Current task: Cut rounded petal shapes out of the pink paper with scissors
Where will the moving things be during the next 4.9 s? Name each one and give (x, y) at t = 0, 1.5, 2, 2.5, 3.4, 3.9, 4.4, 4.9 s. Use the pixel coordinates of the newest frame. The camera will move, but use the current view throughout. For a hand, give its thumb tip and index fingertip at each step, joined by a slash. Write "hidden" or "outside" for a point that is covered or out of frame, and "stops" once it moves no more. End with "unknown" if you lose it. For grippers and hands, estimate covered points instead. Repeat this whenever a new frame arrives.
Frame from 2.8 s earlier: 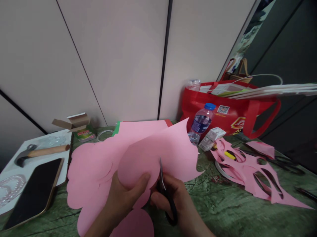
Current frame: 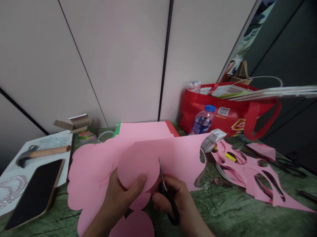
pink paper sheet with cutouts: (172, 161) (180, 167) (180, 168) (182, 170) (186, 172) (189, 173) (191, 175) (191, 178)
left hand: (144, 173)/(139, 169) (153, 174)/(153, 174) (153, 175)/(153, 173) (152, 175)/(152, 184) (151, 177)/(148, 174) (151, 177)/(147, 179) (149, 176)/(146, 171) (148, 173)/(142, 179)

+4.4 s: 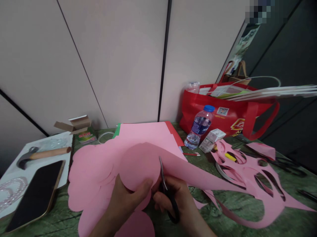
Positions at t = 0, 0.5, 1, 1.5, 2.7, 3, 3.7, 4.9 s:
pink paper sheet with cutouts: (191, 175) (190, 178) (187, 177) (180, 173) (181, 178) (180, 178) (180, 178) (181, 176)
left hand: (149, 176)/(146, 171) (148, 173)/(142, 179) (153, 176)/(146, 173) (151, 176)/(146, 189) (152, 174)/(145, 169) (151, 174)/(143, 165) (150, 174)/(142, 164) (154, 177)/(147, 170)
right hand: (149, 194)/(155, 195) (150, 195)/(156, 199) (149, 200)/(159, 195) (149, 199)/(155, 194) (149, 205)/(156, 195) (148, 206)/(155, 195) (148, 203)/(154, 195) (148, 201)/(155, 190)

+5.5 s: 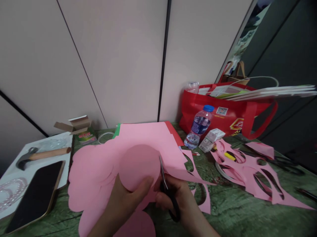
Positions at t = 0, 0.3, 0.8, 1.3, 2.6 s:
left hand: (150, 175)/(147, 174) (151, 171)/(149, 198) (154, 175)/(149, 171) (154, 176)/(152, 174) (151, 174)/(149, 183)

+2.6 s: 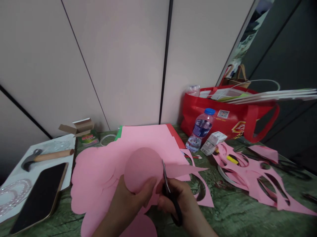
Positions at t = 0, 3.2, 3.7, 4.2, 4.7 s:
black-handled scissors: (168, 194) (181, 169) (158, 194) (159, 183) (176, 180)
pink paper sheet with cutouts: (182, 174) (144, 173) (138, 172) (142, 171) (139, 165)
left hand: (153, 176)/(152, 186) (128, 161)/(126, 146) (121, 155)/(116, 145) (135, 166)/(136, 166) (133, 166)/(131, 160)
right hand: (152, 200)/(159, 196) (172, 163)/(173, 160) (152, 200)/(149, 186) (168, 189)/(151, 181) (162, 177)/(165, 181)

